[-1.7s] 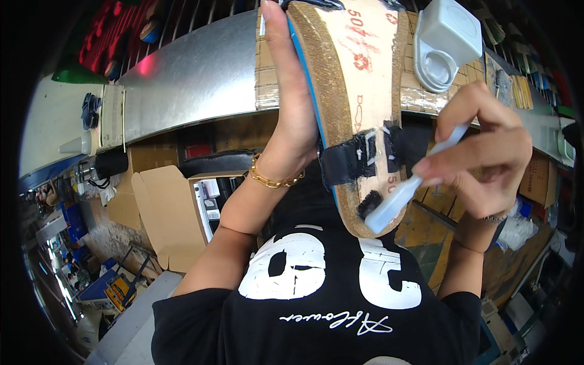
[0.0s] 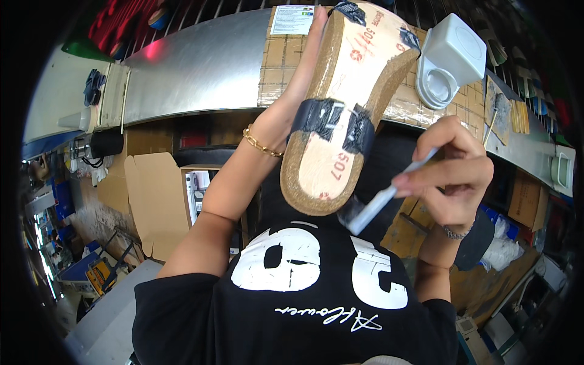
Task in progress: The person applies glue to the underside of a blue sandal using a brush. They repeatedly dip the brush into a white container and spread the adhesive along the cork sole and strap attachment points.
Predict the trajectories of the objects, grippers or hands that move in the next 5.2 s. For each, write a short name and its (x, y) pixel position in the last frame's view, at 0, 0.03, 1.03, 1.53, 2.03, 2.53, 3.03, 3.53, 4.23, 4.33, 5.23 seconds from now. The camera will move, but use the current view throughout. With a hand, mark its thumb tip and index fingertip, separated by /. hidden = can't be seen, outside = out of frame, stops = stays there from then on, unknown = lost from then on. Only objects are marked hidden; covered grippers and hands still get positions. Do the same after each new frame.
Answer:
white glue brush with black bristles: (388, 193) (389, 199) (380, 102) (390, 38) (471, 52) (435, 72) (438, 98) (454, 97) (447, 98) (449, 94) (475, 80)
cork sandal on blue last: (347, 108) (346, 110) (360, 111) (352, 99) (220, 22) outside outside stops
cork sandal on blue last: hidden hidden hidden outside outside outside outside (302, 52) (278, 70) (287, 93) (403, 123)
left hand: (313, 6)/(377, 34) (313, 6)/(379, 34) (328, 2)/(395, 39) (304, 3)/(379, 33) (184, 22)/(226, 3) outside outside (277, 63)/(314, 24) (338, 85)/(272, 16) (353, 95)/(291, 26) (376, 101)/(389, 63)
right hand: (398, 186)/(399, 172) (398, 180)/(400, 165) (411, 98)/(405, 83) (409, 52)/(409, 36) (471, 69)/(471, 58) (438, 80)/(437, 71) (444, 107)/(444, 95) (466, 112)/(469, 103) (456, 106)/(450, 103) (458, 104)/(452, 101) (489, 96)/(501, 77)

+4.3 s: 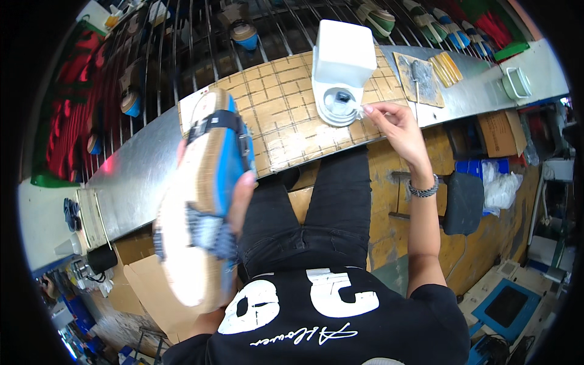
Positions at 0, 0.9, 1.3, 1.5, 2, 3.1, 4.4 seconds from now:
white glue brush with black bristles: (356, 105) (330, 109) (337, 135) (340, 167) (308, 136) (329, 206) (285, 186)
cork sandal on blue last: (205, 196) (303, 175) (300, 180) (298, 181) (279, 169) (275, 176) (258, 165)
left hand: (252, 174)/(184, 139) (273, 169)/(255, 142) (273, 181)/(236, 158) (262, 179)/(245, 147) (257, 163)/(196, 144) (247, 148)/(212, 115) (259, 146)/(183, 116)
right hand: (368, 109)/(363, 108) (356, 110)/(348, 89) (359, 132)/(347, 117) (361, 150)/(346, 136) (336, 142)/(328, 120) (342, 206)/(335, 190) (305, 181)/(295, 164)

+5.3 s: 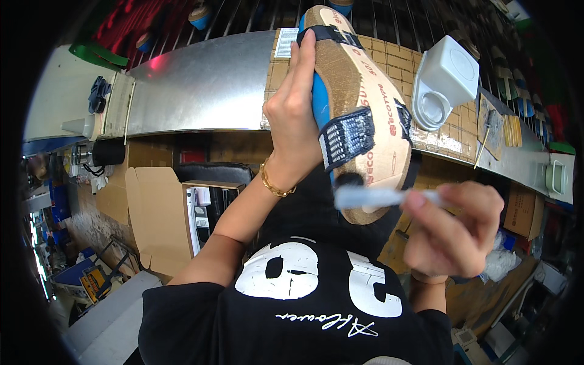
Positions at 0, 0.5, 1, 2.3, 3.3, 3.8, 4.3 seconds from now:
white glue brush with black bristles: (388, 197) (372, 224) (390, 225) (438, 115) (443, 107) (450, 131) (433, 101)
cork sandal on blue last: (358, 114) (349, 114) (335, 128) (277, 115) (401, 142) (400, 143) (383, 131)
left hand: (339, 82)/(311, 28) (341, 94)/(313, 41) (342, 98)/(320, 49) (230, 66)/(324, 55) (365, 105)/(404, 128) (368, 113)/(394, 137) (331, 62)/(402, 86)
right hand: (407, 204)/(411, 189) (394, 213)/(396, 202) (402, 203)/(405, 200) (452, 125)/(454, 121) (457, 122)/(468, 110) (460, 138)/(469, 124) (442, 120)/(447, 106)

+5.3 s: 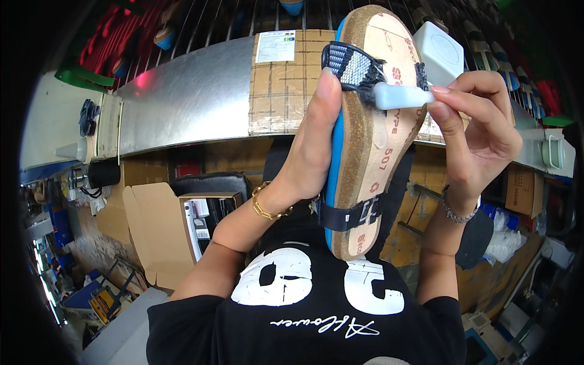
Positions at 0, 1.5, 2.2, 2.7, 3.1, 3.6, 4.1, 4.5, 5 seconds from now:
white glue brush with black bristles: (415, 96) (387, 171) (372, 92) (372, 176) (374, 191) (368, 191) (370, 204) (377, 141) (416, 81)
cork sandal on blue last: (372, 132) (342, 138) (332, 128) (293, 100) (299, 101) (325, 117) (333, 129) (328, 126) (222, 64)
left hand: (320, 63)/(392, 80) (249, 60)/(344, 48) (235, 53)/(334, 38) (194, 72)/(271, 35) (217, 52)/(293, 34) (277, 35)/(340, 43) (292, 38)/(348, 51) (297, 42)/(351, 57) (185, 61)/(227, 42)
right hand: (429, 103)/(435, 87) (408, 175)/(407, 154) (396, 95)/(393, 78) (388, 183)/(388, 166) (388, 187)/(382, 173) (382, 197)/(377, 183) (378, 188)/(377, 174) (393, 141)/(393, 121) (419, 91)/(423, 81)

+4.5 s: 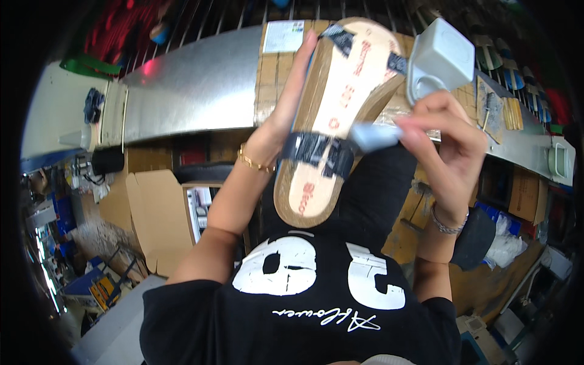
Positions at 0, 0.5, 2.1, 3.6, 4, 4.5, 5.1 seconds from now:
white glue brush with black bristles: (385, 135) (427, 78) (438, 106) (465, 74) (470, 102) (467, 123) (440, 115)
cork sandal on blue last: (336, 119) (227, 49) (205, 5) stops
cork sandal on blue last: hidden outside (284, 84) (391, 134) (399, 137) (396, 139) (379, 113)
left hand: (308, 32)/(362, 51) (194, 49)/(237, 31) (244, 98)/(275, 39) (364, 127)/(367, 72) (367, 132)/(379, 70) (361, 139)/(381, 78) (381, 111)/(332, 43)
right hand: (401, 136)/(402, 116) (430, 88)/(434, 78) (451, 120)/(452, 112) (479, 97)/(488, 78) (483, 114)/(492, 95) (478, 127)/(485, 104) (459, 129)/(461, 107)

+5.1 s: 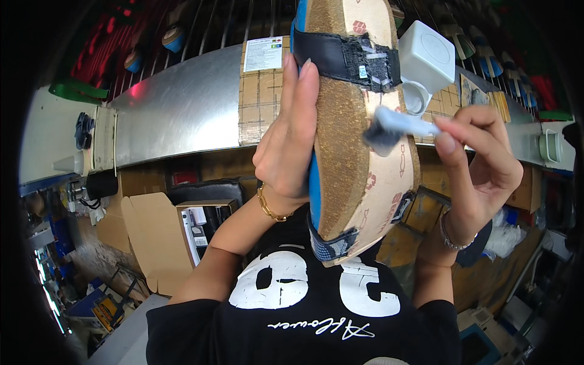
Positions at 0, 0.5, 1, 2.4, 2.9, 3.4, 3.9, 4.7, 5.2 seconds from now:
white glue brush with black bristles: (415, 127) (425, 131) (408, 188) (404, 80) (381, 146) (394, 198) (361, 233) (357, 201) (374, 206)
cork sandal on blue last: (356, 128) (359, 136) (349, 137) (348, 133) (338, 125) (345, 134) (336, 117) (313, 138) (301, 150)
left hand: (357, 126)/(300, 65) (351, 125)/(303, 63) (345, 111)/(284, 50) (349, 103)/(293, 43) (334, 95)/(281, 39) (329, 93)/(292, 35) (320, 86)/(274, 33) (324, 115)/(308, 63) (309, 108)/(304, 68)
right hand: (436, 139)/(437, 116) (441, 134)/(445, 116) (418, 191)/(425, 173) (423, 94)/(421, 75) (401, 153)/(406, 131) (402, 197)/(406, 171) (379, 225)/(371, 230) (376, 200)/(369, 191) (383, 196)/(384, 185)

